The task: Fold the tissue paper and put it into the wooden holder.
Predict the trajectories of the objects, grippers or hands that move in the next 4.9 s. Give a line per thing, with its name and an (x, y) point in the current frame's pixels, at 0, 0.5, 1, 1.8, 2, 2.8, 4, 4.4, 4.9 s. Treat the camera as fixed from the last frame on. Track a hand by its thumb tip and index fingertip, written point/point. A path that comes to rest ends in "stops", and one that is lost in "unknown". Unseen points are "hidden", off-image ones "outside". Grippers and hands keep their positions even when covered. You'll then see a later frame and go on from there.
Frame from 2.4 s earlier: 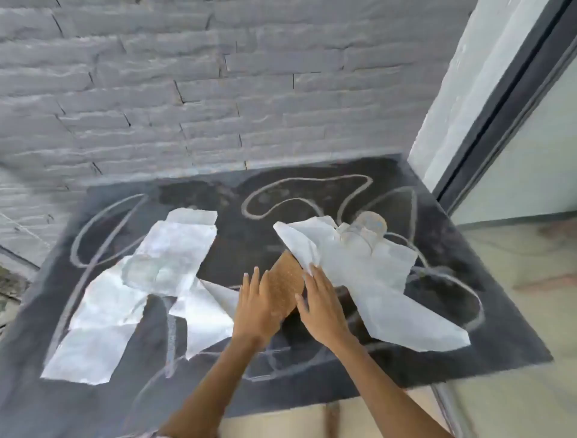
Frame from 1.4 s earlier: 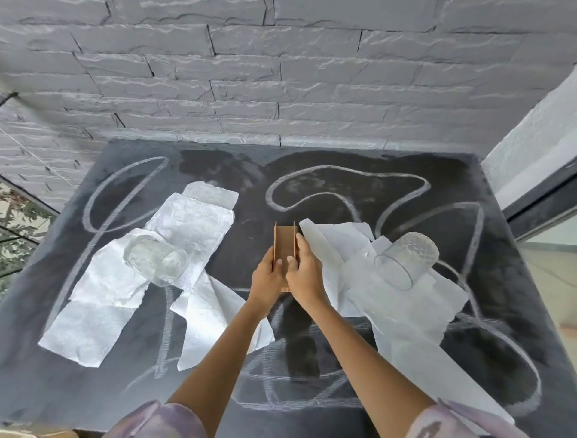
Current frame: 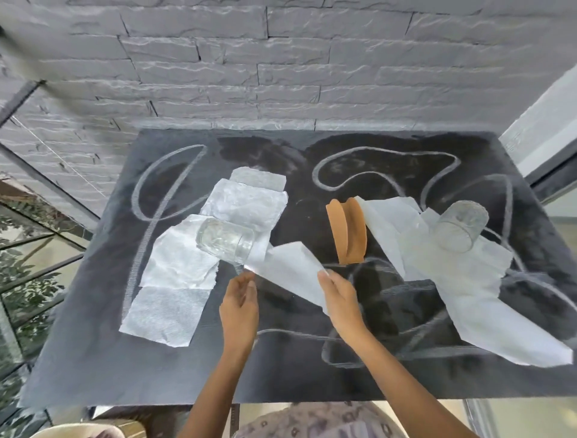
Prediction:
patterned drinking glass: (460, 226) (460, 226) (460, 226) (460, 226) (460, 226) (460, 226) (466, 223) (498, 197) (502, 196)
bunch of white tissues: (290, 269) (327, 248) (387, 272) (442, 301) (454, 306) (457, 300) (426, 245) (425, 237) (422, 244)
white tissue sheet: (500, 330) (500, 330) (500, 330) (500, 300) (538, 294) hidden hidden hidden hidden
left hand: (252, 283)/(257, 275) (309, 206)/(350, 225) (382, 250)/(390, 245) (428, 282)/(438, 273) (440, 286)/(447, 282) (446, 283)/(468, 282) (408, 215)/(414, 213) (405, 212)/(396, 201) (402, 219)/(395, 199)
right hand: (317, 274)/(306, 272) (339, 296)/(326, 266) (422, 318)/(443, 279) (534, 323)/(537, 326) (565, 304)/(575, 306) (459, 297)/(461, 262) (484, 238)/(484, 207) (523, 199)/(512, 203) (493, 209)/(499, 196)

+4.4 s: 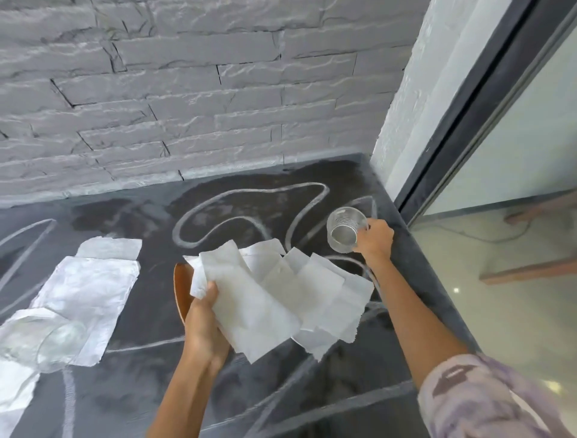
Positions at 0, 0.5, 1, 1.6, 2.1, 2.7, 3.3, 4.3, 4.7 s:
bunch of white tissues: (243, 303) (232, 315) (217, 330) (225, 297) (249, 306) (253, 304) (220, 316) (213, 304) (208, 317)
white tissue sheet: (347, 303) (347, 303) (347, 303) (347, 303) (426, 310) (285, 301) hidden hidden hidden
white tissue sheet: hidden hidden hidden (321, 321) (321, 321) (321, 321) (325, 308) hidden hidden
left hand: (214, 281)/(211, 266) (201, 293)/(201, 268) (184, 311)/(202, 298) (200, 284)/(228, 282) (238, 301)/(233, 278) (243, 299)/(248, 281) (200, 307)/(206, 295) (195, 305)/(219, 296) (181, 314)/(193, 307)
right hand: (366, 228)/(361, 232) (327, 249)/(333, 233) (295, 296)/(292, 283) (208, 325)/(209, 297) (400, 317)/(414, 302) (273, 296)/(273, 272) (285, 319)/(294, 283) (209, 329)/(208, 298) (227, 304)/(237, 272)

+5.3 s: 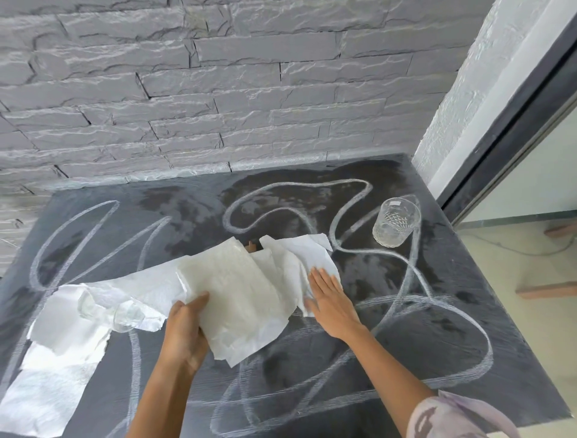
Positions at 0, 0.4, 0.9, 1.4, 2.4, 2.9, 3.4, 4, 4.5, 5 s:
bunch of white tissues: (234, 300) (240, 298) (243, 298) (262, 286) (195, 337) (105, 425) outside outside (16, 361) (35, 359)
white tissue sheet: (305, 269) (309, 273) (314, 278) (327, 270) hidden hidden hidden hidden hidden hidden
white tissue sheet: (153, 284) (153, 284) (153, 284) (153, 284) (153, 284) (153, 284) (153, 284) (159, 282) (103, 277) hidden
left hand: (210, 294)/(209, 284) (216, 292)/(217, 285) (223, 293)/(226, 286) (254, 275)/(263, 263) (178, 309)/(199, 304) (54, 430)/(81, 414) outside outside outside/(18, 339) outside/(44, 327)
right hand: (308, 296)/(312, 269) (316, 273)/(320, 261) (311, 274)/(312, 279) (306, 254)/(309, 259) (177, 299)/(176, 293) (123, 362)/(123, 344) (123, 329)/(127, 309) (169, 298)/(168, 289) (122, 260)/(132, 281) outside/(7, 377)

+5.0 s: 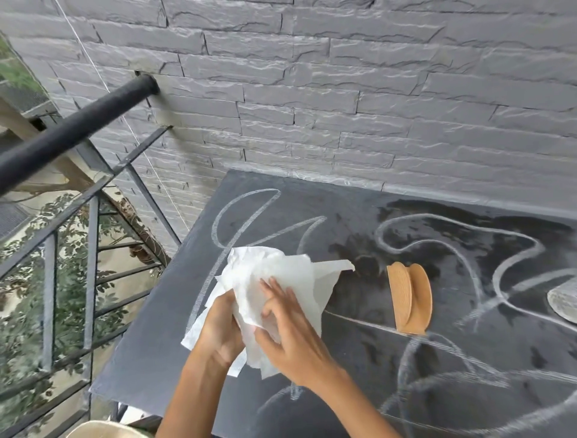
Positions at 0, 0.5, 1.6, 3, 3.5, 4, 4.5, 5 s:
clear drinking glass: hidden hidden (292, 277) (376, 234) stops
bunch of white tissues: (275, 307) (253, 312) (234, 322) (251, 307) (235, 321) (223, 333) stops
left hand: (248, 286)/(270, 282) (224, 294)/(238, 291) (206, 304)/(220, 302) (230, 290)/(240, 287) (207, 306)/(220, 302) (191, 320)/(206, 314) (197, 318)/(209, 313) (194, 321)/(208, 315)
right hand: (255, 323)/(261, 314) (284, 293)/(279, 267) (303, 284)/(311, 261) (362, 237)/(391, 215) (278, 282)/(293, 261) (291, 269)/(290, 269) (298, 277)/(304, 279) (279, 304)/(262, 278)

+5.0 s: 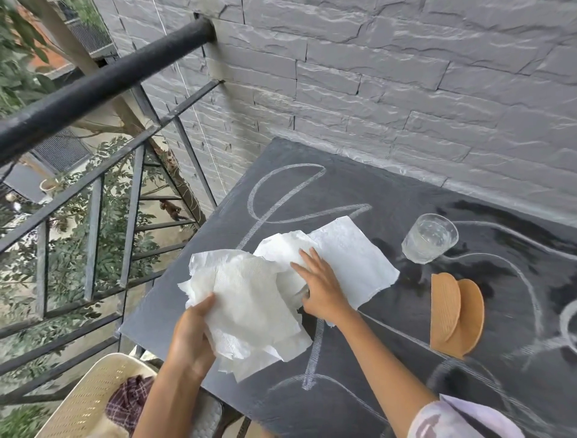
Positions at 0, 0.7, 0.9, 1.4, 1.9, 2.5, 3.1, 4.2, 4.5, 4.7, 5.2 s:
bunch of white tissues: (247, 312) (247, 307) (262, 298) (287, 287) (247, 304) (258, 306) (260, 308) (267, 303) (277, 303) (286, 306) (288, 310)
white tissue sheet: (286, 257) (300, 260) (328, 253) hidden hidden hidden hidden hidden hidden hidden hidden
white tissue sheet: (353, 262) (353, 262) (353, 262) (353, 262) (340, 266) (314, 236) hidden hidden hidden hidden hidden
white tissue sheet: hidden hidden hidden (224, 307) hidden hidden hidden (313, 258) (334, 259) (334, 247) hidden
left hand: (219, 293)/(233, 289) (222, 288)/(234, 285) (232, 281)/(246, 275) (266, 262)/(291, 262) (215, 293)/(226, 288) (226, 292)/(236, 288) (234, 298)/(251, 288) (226, 295)/(236, 294) (239, 292)/(249, 289) (248, 294)/(257, 291) (248, 300)/(265, 296)
right hand: (306, 290)/(292, 259) (325, 240)/(319, 248) (348, 233)/(354, 253) (272, 279)/(271, 253) (333, 299)/(342, 266) (328, 251)/(316, 258) (254, 278)/(247, 270) (324, 256)/(326, 263) (353, 245)/(357, 255) (350, 247)/(348, 241) (269, 324)/(269, 304)

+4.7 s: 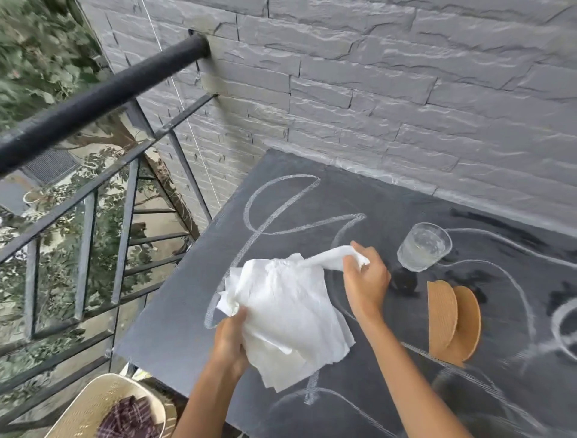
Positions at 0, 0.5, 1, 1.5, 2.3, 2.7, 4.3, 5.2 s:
clear drinking glass: (424, 247) (424, 247) (424, 247) (424, 247) (424, 247) (425, 248) hidden (439, 259)
bunch of white tissues: (287, 319) (289, 323) (287, 323) (289, 320) (329, 300) (337, 296) (415, 320) (448, 334)
left hand: (247, 308)/(257, 305) (248, 314)/(265, 310) (253, 304)/(270, 304) (261, 319)/(267, 310) (302, 287)/(309, 281) (316, 285)/(320, 276) (362, 289)/(366, 280) (386, 289)/(398, 293)
right hand: (348, 258)/(346, 252) (270, 338)/(269, 318) (254, 342)/(265, 318) (264, 333)/(268, 319) (407, 268)/(428, 253) (412, 253)/(457, 237) (504, 283)/(463, 277) (501, 325)/(512, 336)

